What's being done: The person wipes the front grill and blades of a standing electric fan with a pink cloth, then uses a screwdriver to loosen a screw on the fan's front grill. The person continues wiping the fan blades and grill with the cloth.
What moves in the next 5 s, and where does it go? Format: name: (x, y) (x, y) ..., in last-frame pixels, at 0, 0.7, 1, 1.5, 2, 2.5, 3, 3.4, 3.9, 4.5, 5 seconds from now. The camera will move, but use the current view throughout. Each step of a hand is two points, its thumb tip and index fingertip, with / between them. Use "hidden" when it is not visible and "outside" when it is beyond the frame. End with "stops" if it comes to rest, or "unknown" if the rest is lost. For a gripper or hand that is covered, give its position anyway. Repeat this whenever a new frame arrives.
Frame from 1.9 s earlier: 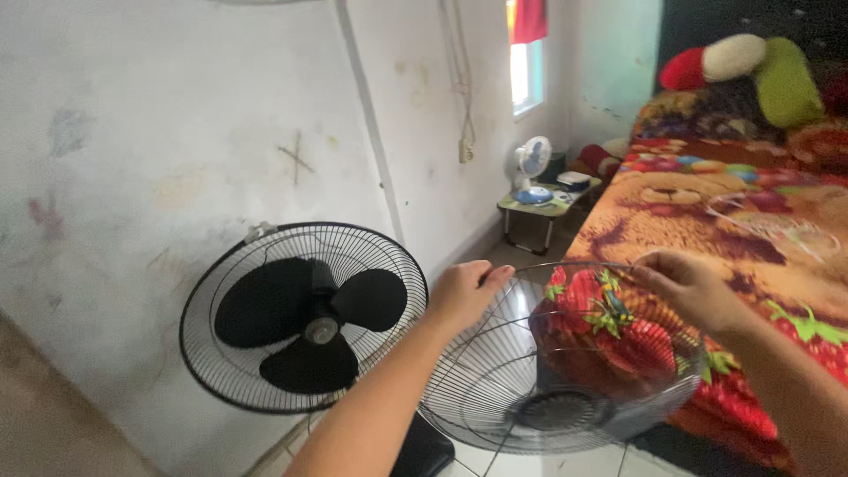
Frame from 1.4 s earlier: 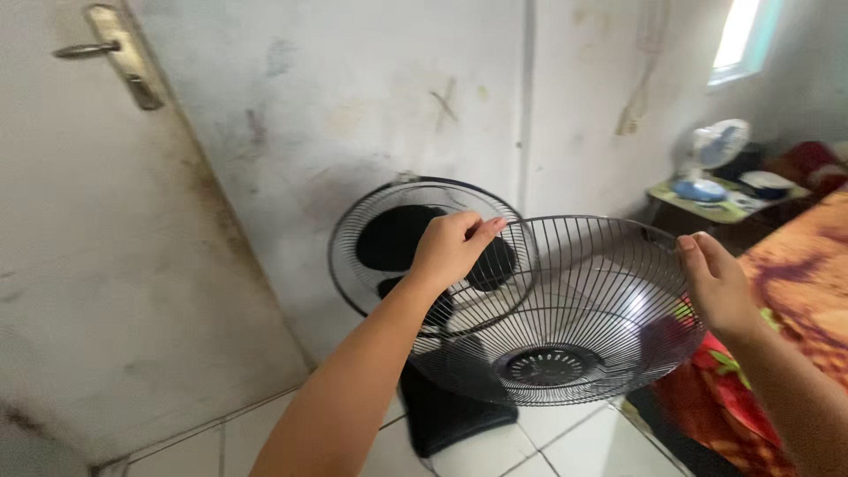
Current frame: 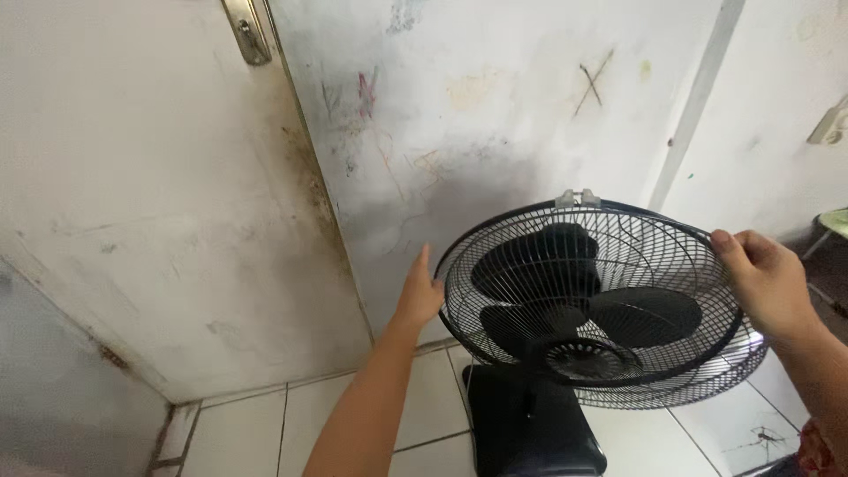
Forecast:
black wire front fan grill: (603, 309) (592, 310) (590, 304) (590, 310) (586, 306) (582, 304) (577, 305) (577, 303) (576, 301) (573, 301) (569, 302)
left hand: (437, 284)/(422, 247) (441, 273)/(444, 249) (439, 274)/(443, 255) (453, 261)/(450, 239) (494, 298)/(449, 231) (455, 343)/(480, 347) (455, 348)/(484, 355) (454, 345)/(489, 354) (455, 344)/(493, 350) (452, 348)/(487, 356) (449, 343)/(486, 352)
right hand: (717, 238)/(718, 258) (710, 248)/(721, 270) (708, 253)/(711, 273) (703, 247)/(708, 266) (699, 243)/(707, 254) (700, 243)/(705, 259) (697, 247)/(709, 262) (696, 248)/(706, 261) (697, 246)/(705, 259) (706, 253)/(708, 266) (688, 291)/(726, 255)

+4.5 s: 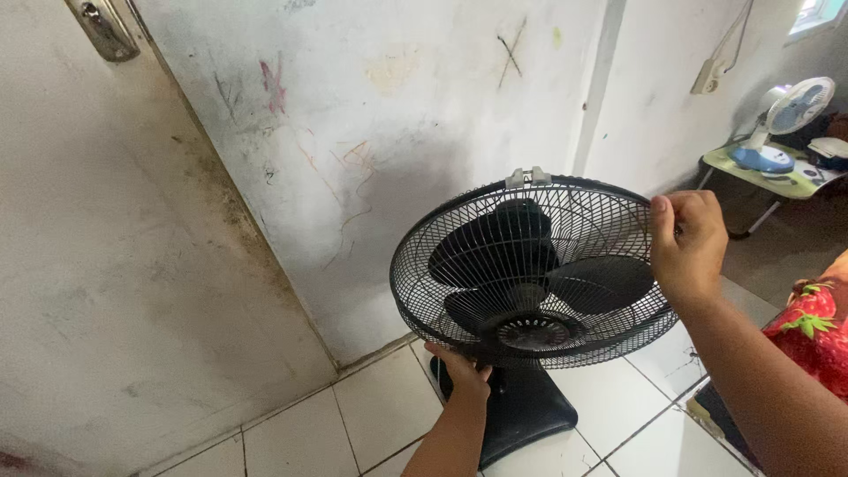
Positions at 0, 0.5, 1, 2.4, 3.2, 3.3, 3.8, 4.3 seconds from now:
left hand: (422, 347)/(457, 346) (419, 344)/(455, 343) (404, 307)/(398, 305) (483, 200)/(479, 184) (536, 178)/(532, 177) (538, 176)/(532, 176) (546, 193)/(532, 178) (524, 262)/(483, 196)
right hand: (657, 203)/(660, 215) (650, 242)/(676, 202) (646, 237)/(662, 205) (653, 244)/(676, 218) (655, 246)/(659, 211) (639, 261)/(655, 215) (635, 255)/(671, 214) (622, 258)/(661, 216)

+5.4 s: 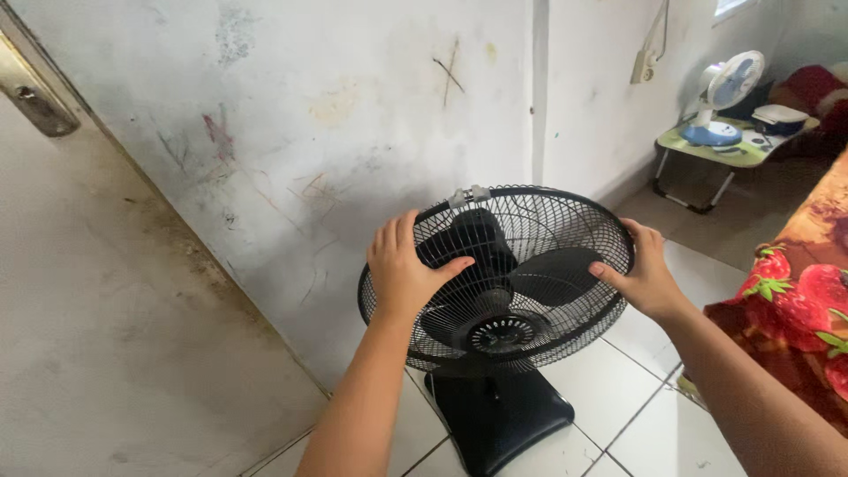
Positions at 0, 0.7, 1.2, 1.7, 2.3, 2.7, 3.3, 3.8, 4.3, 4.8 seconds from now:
black wire front fan grill: (497, 281) (499, 282) (502, 279) (504, 280) (495, 290) (486, 291) (484, 292) (486, 294) (495, 286) (504, 279)
left hand: (472, 262)/(414, 215) (473, 265)/(413, 221) (424, 342)/(356, 283) (425, 338)/(357, 284) (491, 293)/(491, 188) (492, 291)/(485, 195) (493, 295)/(482, 197) (496, 294)/(487, 199) (507, 288)/(495, 194) (513, 287)/(496, 193)
right hand: (592, 271)/(626, 224) (505, 288)/(516, 195) (502, 284)/(514, 195) (504, 285)/(516, 196) (503, 287)/(534, 196) (573, 281)/(624, 230) (614, 295)/(617, 282) (626, 324)/(594, 312) (590, 353)/(552, 331) (560, 356)/(524, 337)

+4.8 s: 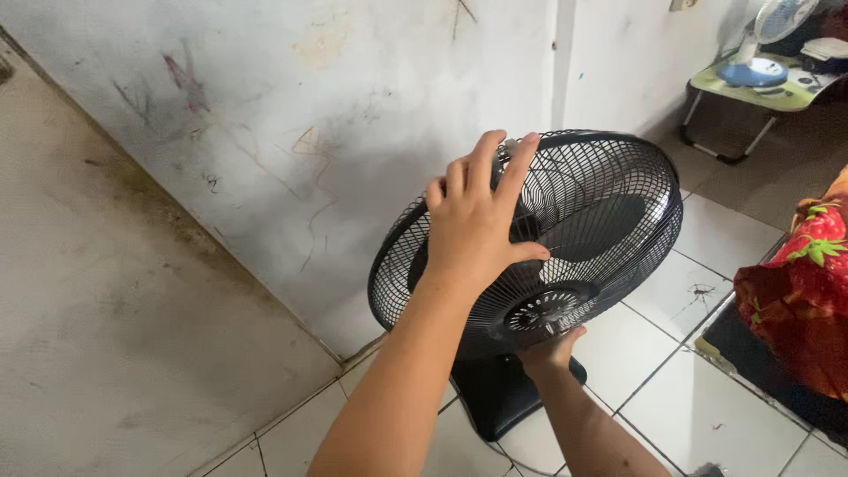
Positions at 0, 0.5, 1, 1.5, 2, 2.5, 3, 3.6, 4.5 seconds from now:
black wire front fan grill: (526, 246) (518, 257) (533, 254) (531, 257) (527, 279) (523, 282) (522, 274) (511, 284) (502, 306)
black standing fan: (522, 273) (518, 279) (539, 273) (528, 279) (511, 305) (500, 307) (498, 297) (493, 304) (485, 320)
left hand: (546, 260)/(531, 144) (553, 260)/(537, 144) (550, 252)/(528, 134) (464, 286)/(379, 216) (481, 291)/(397, 220) (424, 346)/(384, 284) (414, 327)/(383, 294) (439, 352)/(373, 293) (462, 314)/(406, 206)
right hand: (581, 328)/(541, 306) (685, 208)/(679, 194) (562, 190)/(585, 114) (543, 196)/(568, 123) (477, 257)/(481, 182) (479, 284)/(476, 181) (483, 277)/(482, 176) (466, 292)/(468, 185) (458, 308)/(446, 204)

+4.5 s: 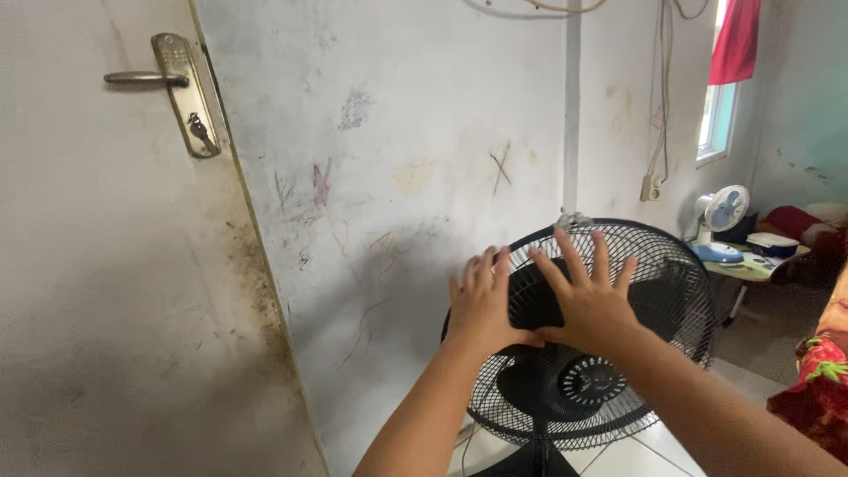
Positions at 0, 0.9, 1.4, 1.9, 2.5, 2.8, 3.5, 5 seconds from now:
black wire front fan grill: (579, 334) (578, 342) (578, 336) (563, 334) (553, 327) (553, 326) (563, 327) (568, 335)
left hand: (540, 348)/(500, 251) (567, 329)/(531, 227) (577, 321)/(546, 221) (569, 328)/(555, 226) (568, 324)/(556, 231) (570, 321)/(557, 228) (573, 323)/(561, 231) (523, 343)/(473, 259)
right hand: (536, 342)/(530, 250) (603, 296)/(630, 225) (583, 293)/(601, 216) (642, 292)/(686, 256) (677, 334)/(693, 326) (648, 411)/(610, 404) (626, 436)/(591, 402) (673, 409)/(648, 411)

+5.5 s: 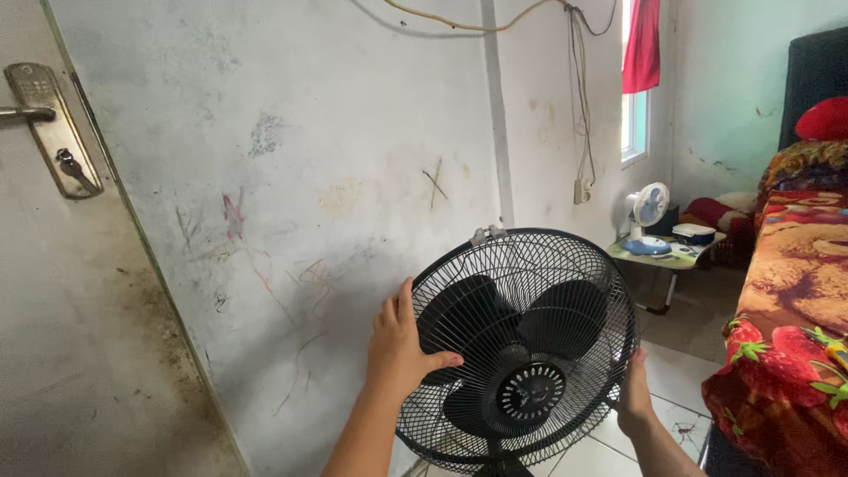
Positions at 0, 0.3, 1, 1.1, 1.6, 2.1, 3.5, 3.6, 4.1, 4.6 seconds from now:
black wire front fan grill: (514, 352) (515, 352) (518, 353) (516, 353) (519, 358) (517, 354) (497, 370) stops
black standing fan: (511, 362) (513, 363) (515, 364) (513, 364) (514, 368) (511, 367) (494, 381) stops
left hand: (463, 365)/(405, 282) (465, 369)/(408, 283) (470, 372)/(410, 285) (468, 371)/(410, 284) (470, 371)/(413, 284) (472, 368)/(393, 305) (471, 385)/(399, 324) (477, 386)/(408, 323) (535, 373)/(487, 300) (683, 388)/(681, 319)
right hand: (643, 348)/(627, 348) (652, 320)/(629, 319) (583, 251)/(580, 237) (554, 250)/(554, 230) (500, 254)/(502, 218) (467, 266)/(469, 248) (514, 346)/(511, 300) (523, 350)/(520, 303) (597, 357)/(599, 308) (718, 386)/(721, 336)

